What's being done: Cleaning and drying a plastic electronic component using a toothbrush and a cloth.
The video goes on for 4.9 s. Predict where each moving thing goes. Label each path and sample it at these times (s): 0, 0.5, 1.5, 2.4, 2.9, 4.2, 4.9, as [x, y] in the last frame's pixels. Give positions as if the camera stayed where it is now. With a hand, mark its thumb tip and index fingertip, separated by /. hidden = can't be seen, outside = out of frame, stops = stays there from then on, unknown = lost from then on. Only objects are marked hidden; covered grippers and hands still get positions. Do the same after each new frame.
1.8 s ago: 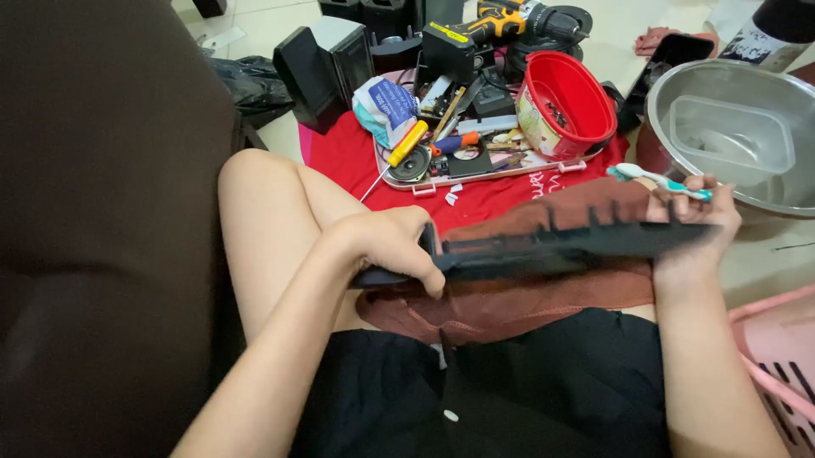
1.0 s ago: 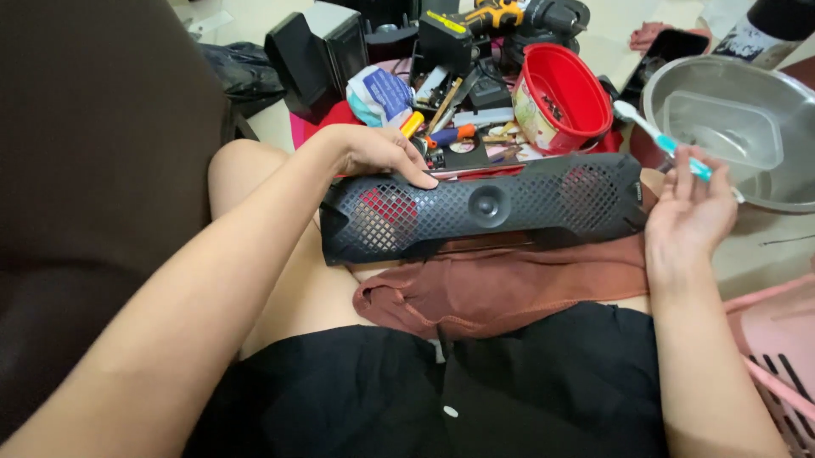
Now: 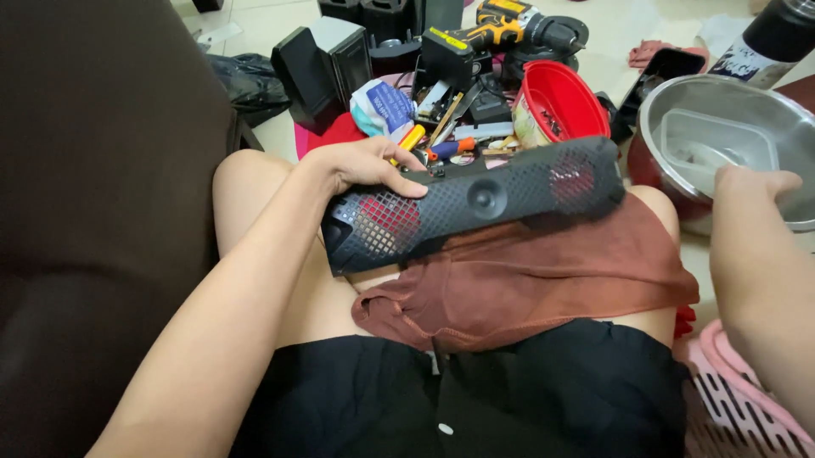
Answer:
black plastic speaker grille panel: [481, 204] [474, 202] [528, 236] [514, 243] [527, 239] [523, 243] [528, 239]
white and teal toothbrush: [712, 159] [697, 182] stops
reddish-brown cloth: [535, 277] [519, 280] [503, 272] [480, 288] [453, 257] [442, 296] [449, 293]
left hand: [419, 194]/[422, 178] [418, 201]/[422, 177] [460, 294]/[495, 258] [406, 257]/[388, 229] [408, 259]/[390, 231] [405, 258]/[389, 232] [393, 272]/[392, 231]
right hand: [757, 154]/[762, 156] [625, 204]/[659, 212] [497, 230]/[522, 194] [523, 239]/[537, 233] [467, 240]/[454, 217] [421, 278]/[413, 248] [448, 283]/[418, 267]

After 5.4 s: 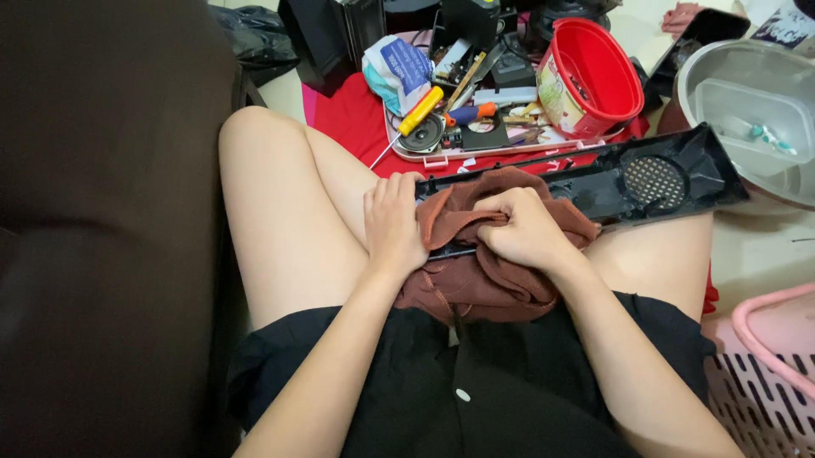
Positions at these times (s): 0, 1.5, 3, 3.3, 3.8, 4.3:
black plastic speaker grille panel: [576, 195] [576, 191] [558, 198] stops
reddish-brown cloth: [494, 251] [492, 253] [563, 238] [562, 240] [542, 258] [534, 262]
right hand: [490, 231]/[471, 236] [442, 216]/[446, 226] [625, 188]/[634, 188] [617, 198]/[625, 195] [569, 198]/[563, 205] [548, 197]/[550, 210]

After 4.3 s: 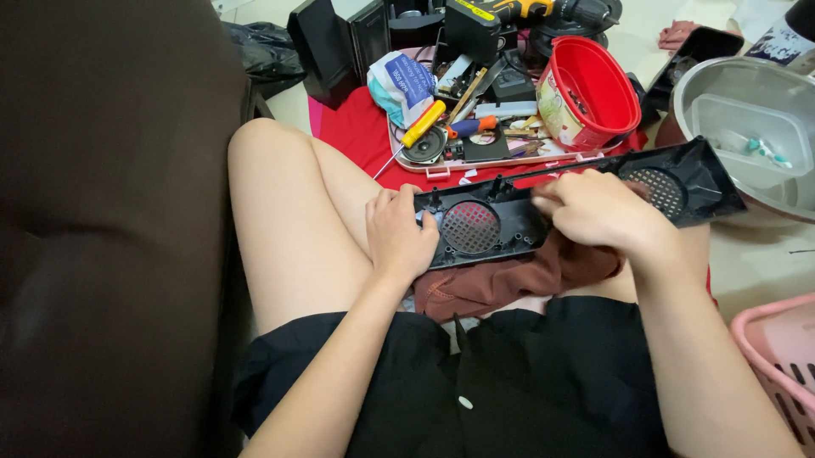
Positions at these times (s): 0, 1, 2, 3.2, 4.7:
black plastic speaker grille panel: [558, 207] [569, 203] [568, 202] [589, 189] [589, 189]
reddish-brown cloth: [535, 270] [526, 258] [523, 254] [530, 261] [540, 256]
left hand: [426, 217]/[420, 199] [428, 214]/[422, 195] [426, 213]/[421, 195] [415, 207]/[396, 193] [428, 208]/[414, 218]
right hand: [549, 207]/[551, 219] [494, 220]/[516, 207] [497, 211]/[501, 220] [503, 196]/[512, 206] [513, 202]/[523, 209]

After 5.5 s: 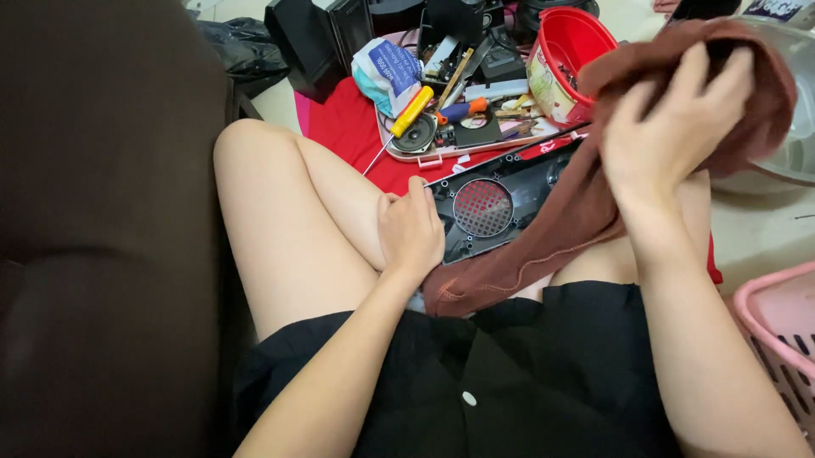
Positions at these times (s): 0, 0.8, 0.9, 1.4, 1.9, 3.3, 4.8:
reddish-brown cloth: [605, 172] [583, 211] [584, 210] [605, 198] [562, 219] stops
right hand: [644, 99]/[690, 56] [614, 131]/[645, 149] [620, 131]/[650, 148] [709, 95]/[699, 101] [594, 114]/[602, 111] [616, 119]/[620, 106] [607, 118]/[609, 105]

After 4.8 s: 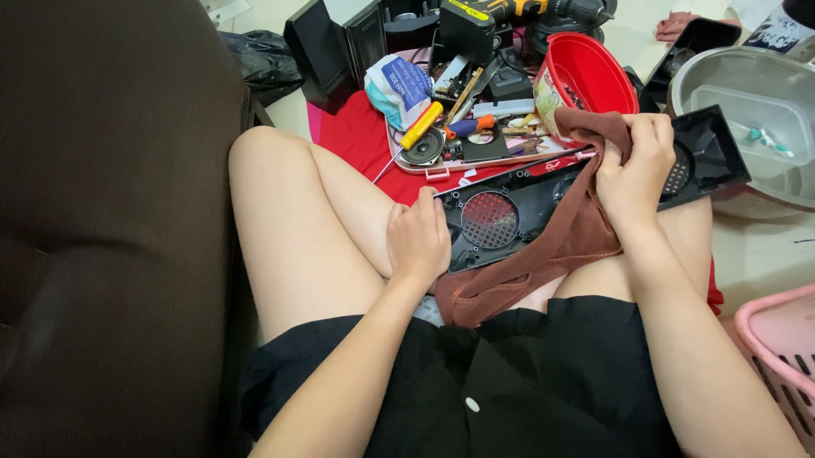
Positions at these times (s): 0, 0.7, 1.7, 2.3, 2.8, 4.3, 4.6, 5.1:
reddish-brown cloth: [569, 233] [570, 232] [571, 234] [505, 230] [505, 236] [507, 243] [508, 243] [645, 203]
left hand: [437, 202]/[433, 201] [437, 202]/[433, 202] [438, 202]/[434, 202] [449, 207]/[440, 211] [451, 210]/[441, 213] [442, 211]/[440, 201] [438, 211]/[435, 201] [437, 200]/[433, 198]
right hand: [612, 138]/[615, 125] [610, 138]/[612, 126] [613, 140]/[617, 123] [493, 237]/[485, 197] [489, 249]/[487, 213] [484, 245]/[500, 237] [486, 219]/[506, 222] [755, 117]/[778, 118]

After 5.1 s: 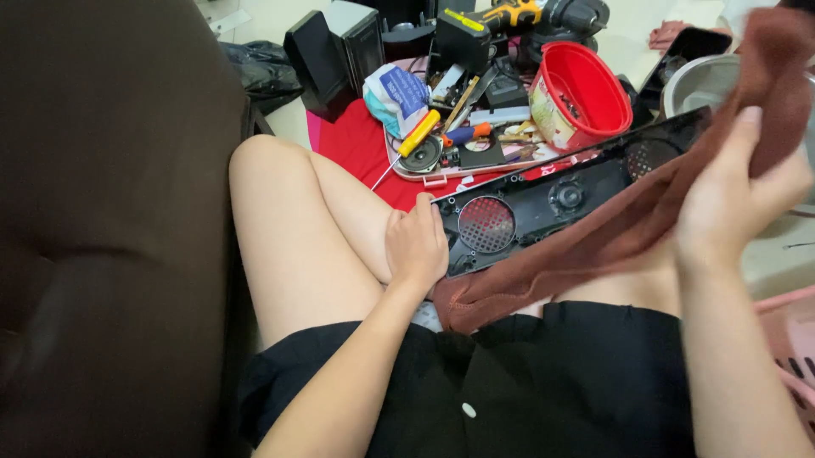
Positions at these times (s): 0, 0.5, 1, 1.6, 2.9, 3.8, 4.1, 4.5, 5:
black plastic speaker grille panel: [569, 193] [568, 199] [566, 198] [568, 198] [574, 203] [574, 203] [574, 203] [574, 203] [577, 209]
reddish-brown cloth: [637, 210] [608, 228] [603, 229] [590, 242] [586, 250] [590, 252] [595, 247] [604, 244] [605, 242]
left hand: [433, 208]/[430, 206] [433, 210]/[429, 208] [433, 208]/[429, 211] [432, 208]/[429, 209] [335, 236]/[325, 217] [349, 228]/[339, 209] [379, 216]/[379, 196] [411, 241]/[446, 189] [457, 187]/[449, 206]
right hand: [739, 127]/[761, 128] [659, 180]/[707, 163] [647, 179]/[660, 188] [627, 173]/[651, 194] [637, 174]/[658, 188] [638, 177]/[656, 192] [646, 174]/[660, 194] [691, 167]/[685, 191] [711, 159]/[698, 159]

